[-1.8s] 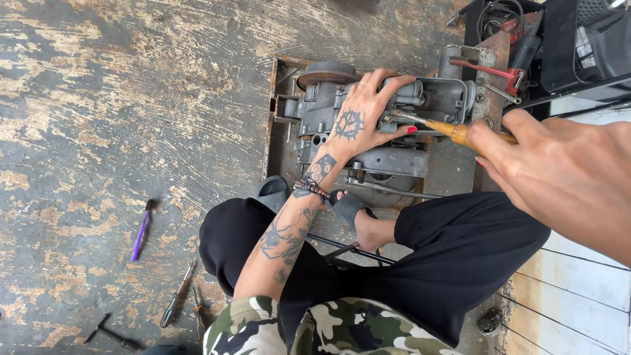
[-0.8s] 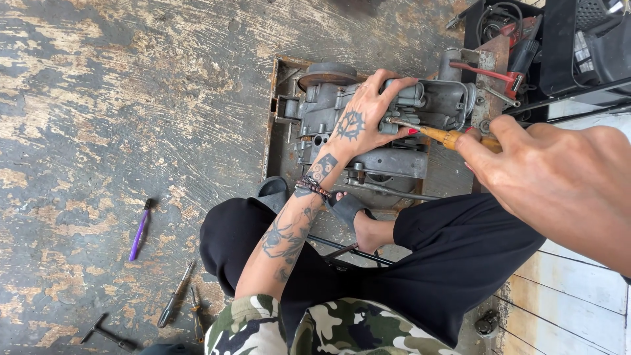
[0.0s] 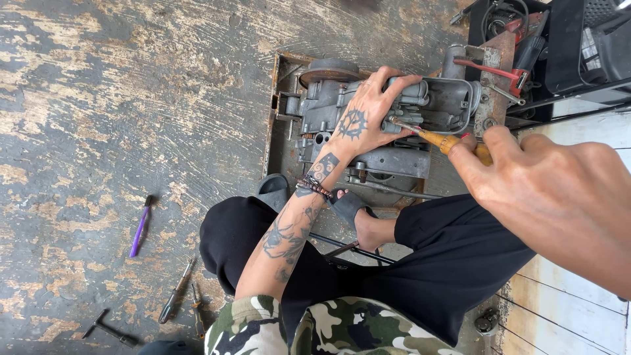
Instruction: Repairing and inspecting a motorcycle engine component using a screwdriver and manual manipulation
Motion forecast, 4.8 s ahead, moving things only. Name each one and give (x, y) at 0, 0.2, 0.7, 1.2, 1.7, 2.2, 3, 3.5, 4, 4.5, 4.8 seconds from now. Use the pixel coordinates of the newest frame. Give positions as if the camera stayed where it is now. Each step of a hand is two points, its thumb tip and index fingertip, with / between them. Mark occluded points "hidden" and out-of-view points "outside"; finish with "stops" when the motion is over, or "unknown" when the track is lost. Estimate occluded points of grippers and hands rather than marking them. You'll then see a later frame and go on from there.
wooden-handled screwdriver: (448, 144) (449, 143) (449, 142) (451, 143) (450, 142) (449, 144) (457, 141) (411, 168) (523, 150) (496, 147) (490, 144)
left hand: (420, 130)/(419, 78) (416, 130)/(420, 78) (417, 129)/(419, 78) (420, 128)/(420, 77) (417, 128)/(420, 79) (418, 129)/(420, 78) (419, 128)/(420, 79) (424, 129)/(416, 74) (412, 146)/(421, 68) (316, 51)/(378, 10) (329, 40)/(352, 3)
right hand: (527, 142)/(480, 143) (541, 152)/(487, 143) (537, 150)/(487, 150) (540, 151)/(493, 151) (535, 146)/(495, 150) (540, 150)/(493, 150) (473, 169)/(498, 126) (438, 172)/(456, 182) (558, 171)/(541, 151) (520, 161)/(496, 158) (507, 164)/(491, 151)

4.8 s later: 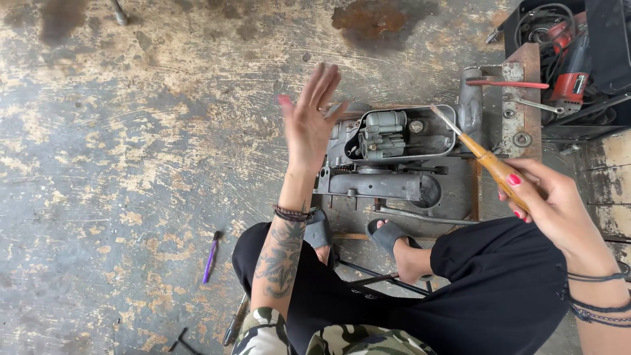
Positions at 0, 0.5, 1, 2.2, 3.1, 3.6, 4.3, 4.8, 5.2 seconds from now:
wooden-handled screwdriver: (488, 161) (484, 161) (460, 135) (437, 133) (544, 145) (467, 182) (443, 180) stops
gray metal carburetor: (383, 135) (383, 135) (382, 132) (383, 134) (384, 132) (384, 129) (328, 123) (336, 127) (356, 129)
left hand: (296, 100)/(324, 67) (377, 148)/(374, 146) (378, 141)/(372, 147) (374, 174)/(353, 103) (393, 162)/(380, 111) (389, 160)/(378, 107) (344, 156)/(319, 99) (346, 159)/(323, 101) (346, 149)/(335, 100)
right hand: (510, 179)/(495, 168) (498, 180)/(500, 160) (473, 147)/(460, 127) (521, 179)/(530, 156) (552, 166)/(570, 139) (473, 196)/(481, 181) (449, 183)/(460, 179) (479, 179)/(493, 178) (475, 162)/(494, 138)

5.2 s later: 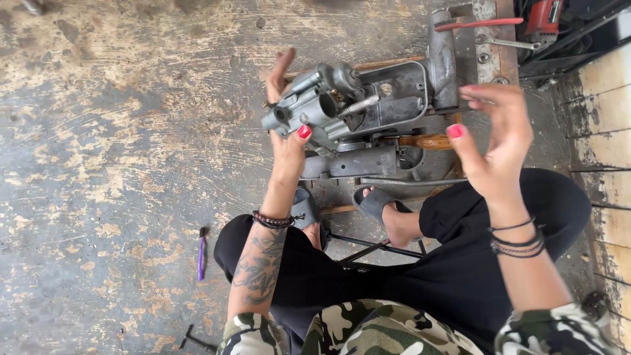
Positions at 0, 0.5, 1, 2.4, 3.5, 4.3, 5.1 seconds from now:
gray metal carburetor: (315, 105) (331, 96) (359, 76) (363, 76) (354, 92) (321, 84) (344, 96)
left hand: (305, 132)/(287, 73) (328, 122)/(328, 70) (314, 91)/(300, 48) (327, 117)/(321, 92) (364, 141)/(332, 57) (342, 108)/(308, 65) (359, 121)/(329, 72)
right hand: (451, 124)/(468, 92) (341, 128)/(343, 60) (358, 109)/(377, 36) (385, 115)/(409, 36) (363, 128)/(385, 55) (388, 73)/(393, 35) (371, 88)/(379, 75)

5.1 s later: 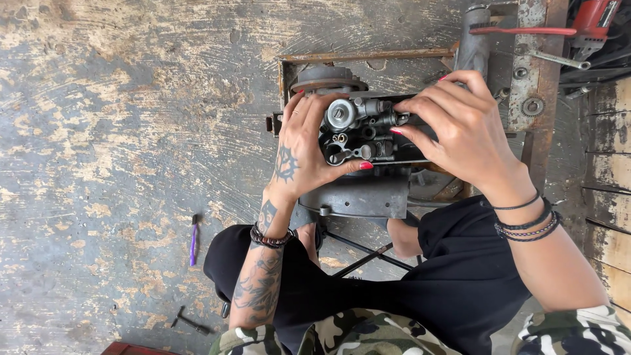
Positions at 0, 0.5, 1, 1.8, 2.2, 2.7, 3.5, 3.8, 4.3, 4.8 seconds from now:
left hand: (372, 166)/(342, 99) (376, 163)/(347, 99) (376, 159)/(348, 98) (375, 151)/(352, 97) (378, 156)/(354, 100) (375, 158)/(353, 98) (341, 140)/(332, 85) (330, 138)/(340, 99) (338, 151)/(338, 102) (343, 150)/(333, 121)
right hand: (390, 123)/(402, 108) (391, 122)/(402, 107) (393, 124)/(403, 107) (396, 122)/(405, 110) (397, 129)/(408, 113) (399, 128)/(409, 116) (398, 123)/(403, 113) (401, 118)/(402, 114) (407, 123)/(404, 112) (399, 124)/(405, 116)

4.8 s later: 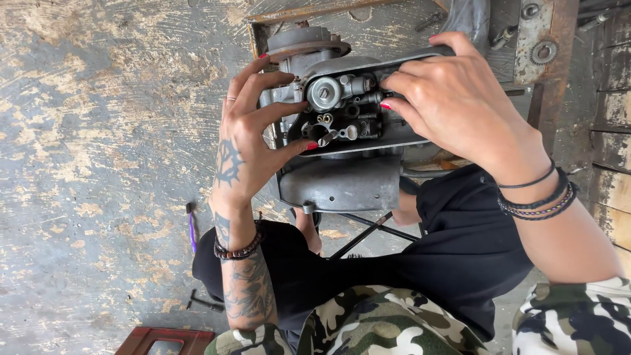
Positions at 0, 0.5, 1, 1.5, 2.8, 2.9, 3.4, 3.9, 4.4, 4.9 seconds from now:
gray metal carburetor: (342, 108) (343, 110) (343, 108) (342, 108) (351, 107) (353, 108) (345, 107) (340, 110) (334, 129) (305, 154)
left hand: (321, 139)/(305, 107) (323, 139)/(304, 108) (321, 139)/(303, 111) (309, 130)/(301, 104) (304, 124)/(293, 120) (311, 127)/(293, 121) (315, 131)/(288, 109) (313, 133)/(293, 104) (306, 149)/(292, 120) (277, 171)/(262, 132)
right hand: (385, 99)/(391, 88) (373, 101)/(389, 86) (376, 101)/(394, 93) (384, 99)/(391, 81) (388, 97)/(405, 88) (388, 100)/(402, 89) (437, 98)/(431, 68) outside (450, 131)/(456, 130) (404, 141)/(402, 124)

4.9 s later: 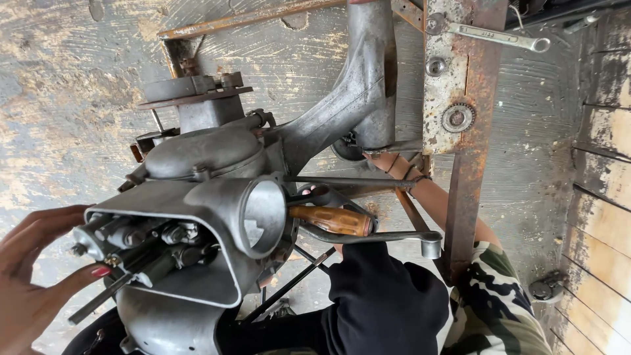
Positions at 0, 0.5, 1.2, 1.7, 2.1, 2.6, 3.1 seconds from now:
gray metal carburetor: (138, 247) (132, 251) (122, 252) (119, 253) (113, 259) (109, 256) (126, 257)
left hand: (107, 266)/(86, 219) (98, 267)/(82, 209) (92, 272)/(69, 212) (90, 274)/(64, 213) (86, 276)/(63, 216) (81, 276)/(49, 215) (56, 292)/(1, 260)
right hand: (362, 151)/(358, 133) (351, 163)/(345, 140) (353, 180)/(335, 163) (372, 178)/(341, 173) (378, 141)/(343, 146) (379, 126)/(349, 134) (409, 158)/(408, 155)

